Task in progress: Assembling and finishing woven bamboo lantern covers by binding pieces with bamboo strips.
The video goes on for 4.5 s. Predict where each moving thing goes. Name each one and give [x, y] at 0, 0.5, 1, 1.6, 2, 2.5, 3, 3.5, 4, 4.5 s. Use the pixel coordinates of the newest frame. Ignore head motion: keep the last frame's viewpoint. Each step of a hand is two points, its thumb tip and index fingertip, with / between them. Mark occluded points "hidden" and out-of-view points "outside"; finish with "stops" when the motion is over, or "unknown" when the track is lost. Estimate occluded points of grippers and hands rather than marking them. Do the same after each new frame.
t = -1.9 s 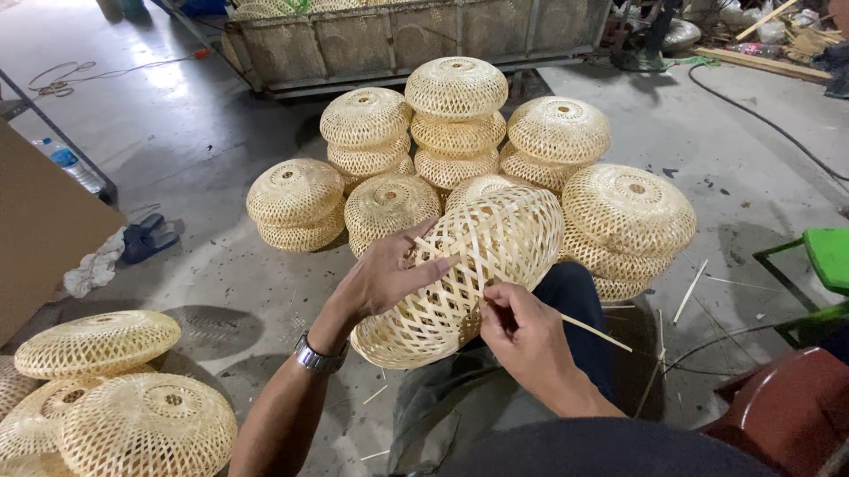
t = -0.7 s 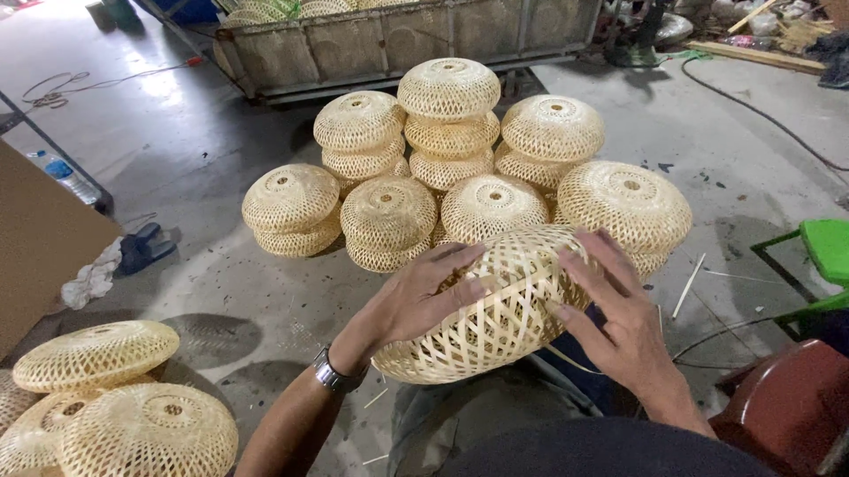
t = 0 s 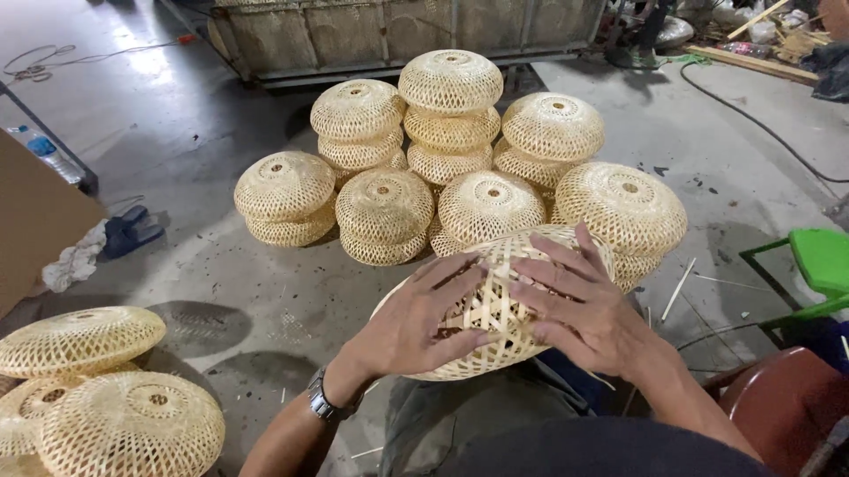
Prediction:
woven bamboo lantern cover: [491, 302] [490, 307] [488, 310] [481, 305] [478, 308] [478, 316] [492, 334] stops
long thin bamboo strip: [597, 379] [603, 394] [599, 399] [602, 397] [605, 398] [612, 401] [620, 403] [621, 402] [616, 400] [612, 401]
left hand: [488, 342]/[481, 268] [479, 348]/[473, 272] [478, 302]/[491, 251] [472, 299]/[457, 265] [453, 295]/[448, 272] [459, 343]/[444, 309] [461, 368]/[446, 330] [464, 365]/[452, 331] [462, 377]/[456, 346] [463, 395]/[447, 353]
right hand: [527, 329]/[507, 291] [508, 347]/[493, 290] [505, 353]/[493, 291] [495, 352]/[487, 291] [485, 359]/[475, 297] [483, 392]/[477, 340] [479, 414]/[493, 374] [486, 417]/[495, 376] [488, 420]/[495, 391] [487, 413]/[482, 380]

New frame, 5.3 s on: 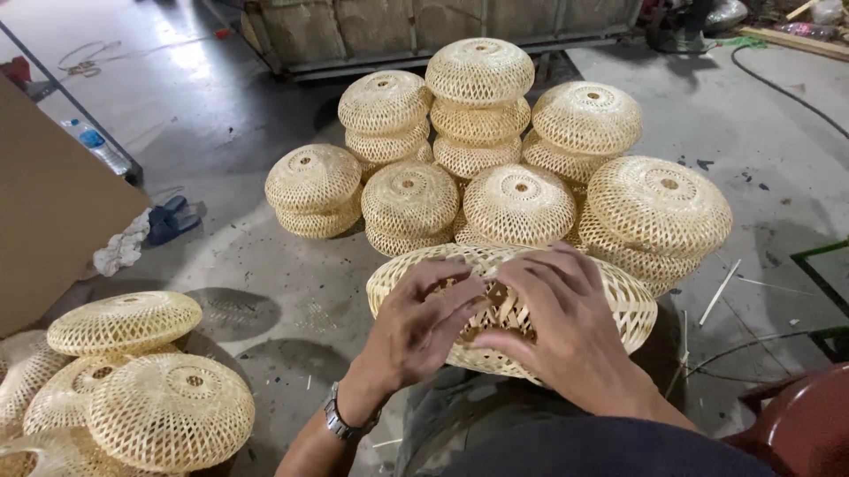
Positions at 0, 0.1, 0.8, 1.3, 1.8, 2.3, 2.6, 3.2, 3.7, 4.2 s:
woven bamboo lantern cover: [512, 309] [504, 300] [503, 276] [507, 278] [502, 275] stops
long thin bamboo strip: [558, 382] [546, 379] [499, 338] [512, 329] [508, 323] [508, 320] stops
left hand: [482, 315]/[485, 289] [459, 292]/[475, 271] [466, 252]/[459, 227] [482, 269]/[465, 230] [466, 254]/[458, 224] [478, 257]/[461, 224] [473, 253]/[460, 224] [465, 248]/[460, 227] [477, 257]/[459, 225] [467, 248]/[459, 228]
right hand: [477, 348]/[505, 277] [494, 340]/[528, 272] [508, 357]/[527, 334] [521, 342]/[518, 333] [515, 330]/[519, 322] [513, 326]/[517, 320] stops

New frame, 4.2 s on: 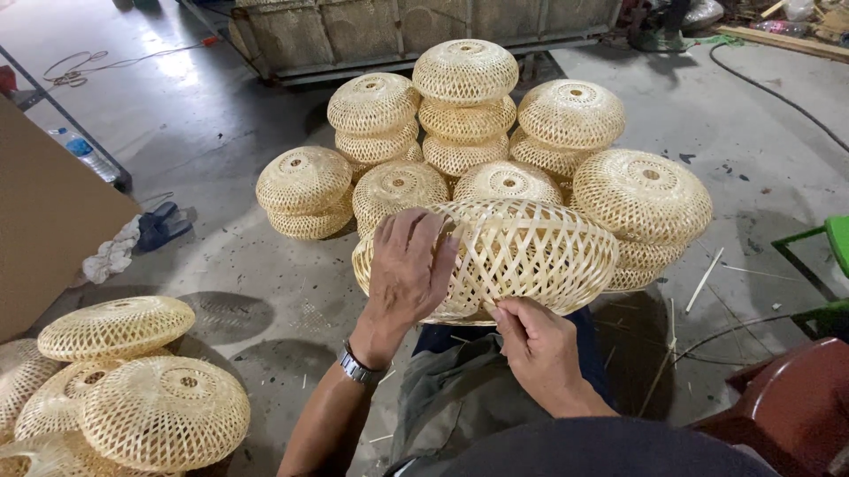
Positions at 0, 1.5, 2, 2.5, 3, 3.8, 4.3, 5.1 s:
woven bamboo lantern cover: [486, 262] [485, 260] [486, 259] [483, 261] [482, 262] [485, 270] [508, 206] [480, 169]
long thin bamboo strip: [488, 305] [489, 302] [490, 303] [489, 305] [490, 305] [524, 313] hidden hidden
left hand: [451, 238]/[443, 218] [457, 242]/[444, 210] [458, 240]/[443, 210] [468, 251]/[442, 208] [465, 249]/[440, 212] [449, 220]/[467, 232] [472, 245]/[452, 204] [485, 253]/[432, 195]
right hand: [496, 314]/[497, 308] [493, 307]/[497, 304] [494, 306]/[498, 304] [494, 311]/[498, 309] [494, 312]/[497, 306] [530, 326]/[528, 315] [550, 295]/[564, 279] [538, 278]/[544, 261]

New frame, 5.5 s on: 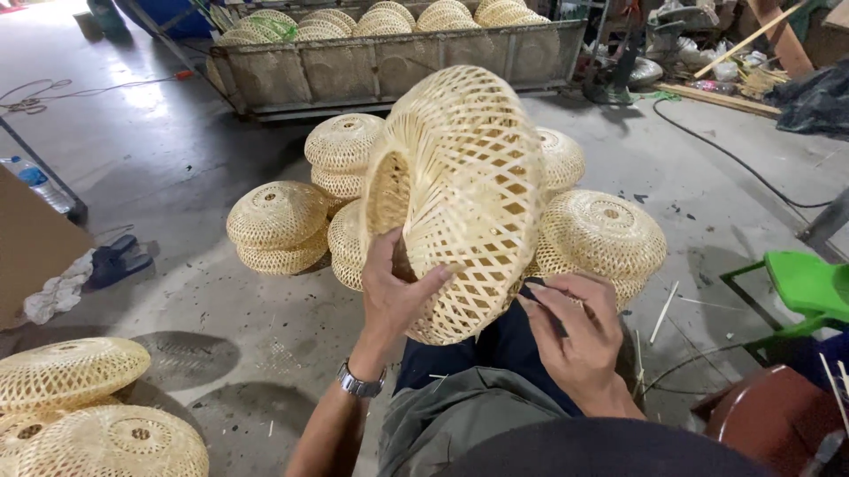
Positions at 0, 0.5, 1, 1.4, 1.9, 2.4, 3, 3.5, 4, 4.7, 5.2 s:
woven bamboo lantern cover: [454, 203] [466, 231] [467, 232] [460, 233] [454, 227] [421, 189] [433, 205] [532, 192] [549, 193] [545, 204] [550, 211]
long thin bamboo strip: hidden [572, 192] [574, 200] [580, 203] [703, 266] [708, 409] [662, 362] [757, 402] [757, 412] [695, 354] [746, 369]
green-handled scissors: hidden hidden hidden hidden hidden hidden [837, 472] [829, 466] [796, 446] [778, 455] [782, 444]
left hand: [450, 270]/[412, 231] [405, 262]/[415, 241] [397, 273]/[414, 242] [379, 259]/[409, 237] [386, 279]/[397, 247] [422, 290]/[387, 248] [402, 260]/[391, 247] [487, 244]/[479, 222] [504, 236]/[497, 221] stops
right hand: [526, 301]/[539, 290] [520, 304]/[529, 292] [528, 288]/[535, 279] [546, 276]/[551, 258] [525, 273]/[528, 249] [532, 278]/[534, 251] [631, 384]/[645, 387] [786, 475]/outside [770, 468]/[781, 462] [806, 473]/outside [782, 458]/[795, 467]

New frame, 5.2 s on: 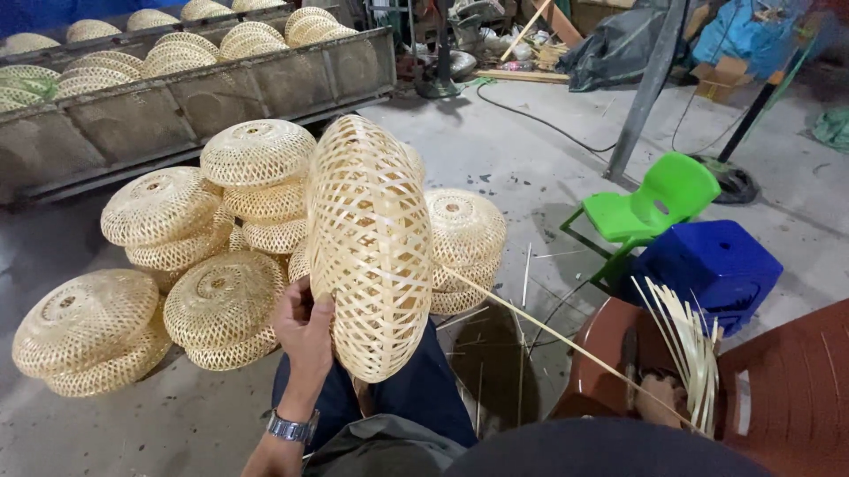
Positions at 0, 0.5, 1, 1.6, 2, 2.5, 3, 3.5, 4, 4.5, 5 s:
woven bamboo lantern cover: [370, 248] [368, 254] [362, 261] [352, 251] [336, 249] [277, 251] [266, 268] [271, 282] [279, 267] [286, 268] [297, 283]
long thin bamboo strip: [570, 344] [570, 349] [575, 363] [626, 380] [616, 405] [544, 377] [493, 334] [361, 422] [410, 370] [421, 368] [433, 376]
green-handled scissors: [633, 371] [632, 370] [650, 364] [665, 358] [665, 335] [523, 300] [456, 358] [448, 352] [494, 357] [422, 382] [350, 365]
left hand: [326, 293]/[320, 278] [323, 295]/[318, 278] [317, 304]/[314, 283] [306, 304]/[304, 288] [289, 309]/[288, 293] [237, 322]/[236, 303] [220, 326]/[228, 308] [185, 340]/[225, 301] [212, 324]/[236, 309] [222, 320]/[240, 308] [227, 335]/[256, 326]
right hand: [640, 377]/[650, 380] [653, 387]/[655, 397] [660, 390]/[669, 404] [675, 377]/[669, 380] [664, 346]/[661, 343] [525, 314]/[520, 303] [464, 355]/[483, 321] [446, 334]/[487, 303] [490, 348]/[516, 337] [419, 375]/[444, 348] [400, 347]/[394, 302]

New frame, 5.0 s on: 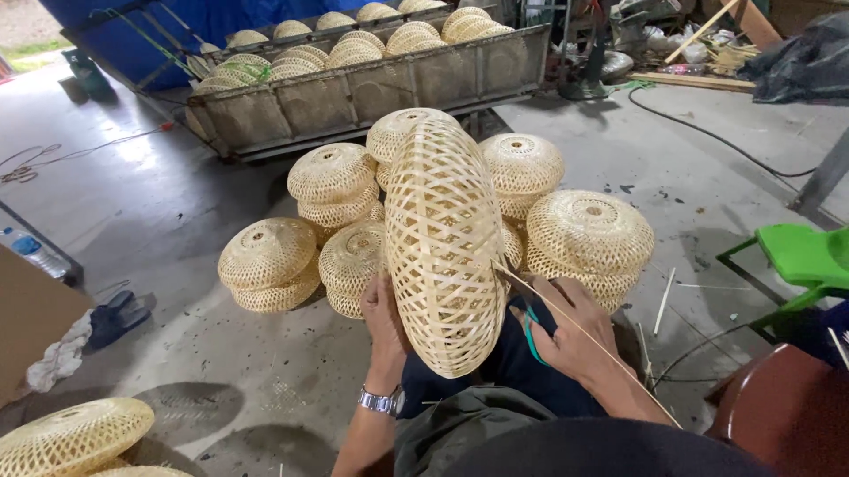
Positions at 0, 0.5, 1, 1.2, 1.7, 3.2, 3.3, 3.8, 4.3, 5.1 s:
woven bamboo lantern cover: [444, 245] [455, 249] [471, 246] [477, 246] [460, 259] [498, 261] [500, 262] [506, 264] [481, 263] [428, 221]
long thin bamboo strip: [590, 339] [594, 342] [667, 358] [637, 359] outside [806, 425] outside [844, 465] hidden hidden
green-handled scissors: [521, 305] [531, 305] [554, 298] [577, 309] [752, 383] [797, 431] [807, 439] stops
left hand: [384, 274]/[405, 274] [390, 278]/[412, 275] [407, 272]/[427, 263] [413, 265]/[435, 263] [410, 269]/[430, 270] [438, 268]/[463, 270] [444, 259]/[464, 267] [450, 266]/[469, 271] [448, 272]/[439, 251] [452, 292]/[405, 244]
right hand: [534, 320]/[536, 277] [533, 321]/[533, 278] [549, 315]/[555, 282] [558, 312]/[567, 289] [733, 374]/[741, 383] [785, 438]/[781, 447] [811, 422]/[822, 440] [583, 278]/[594, 246] [535, 245]/[514, 240] [486, 263]/[508, 216]

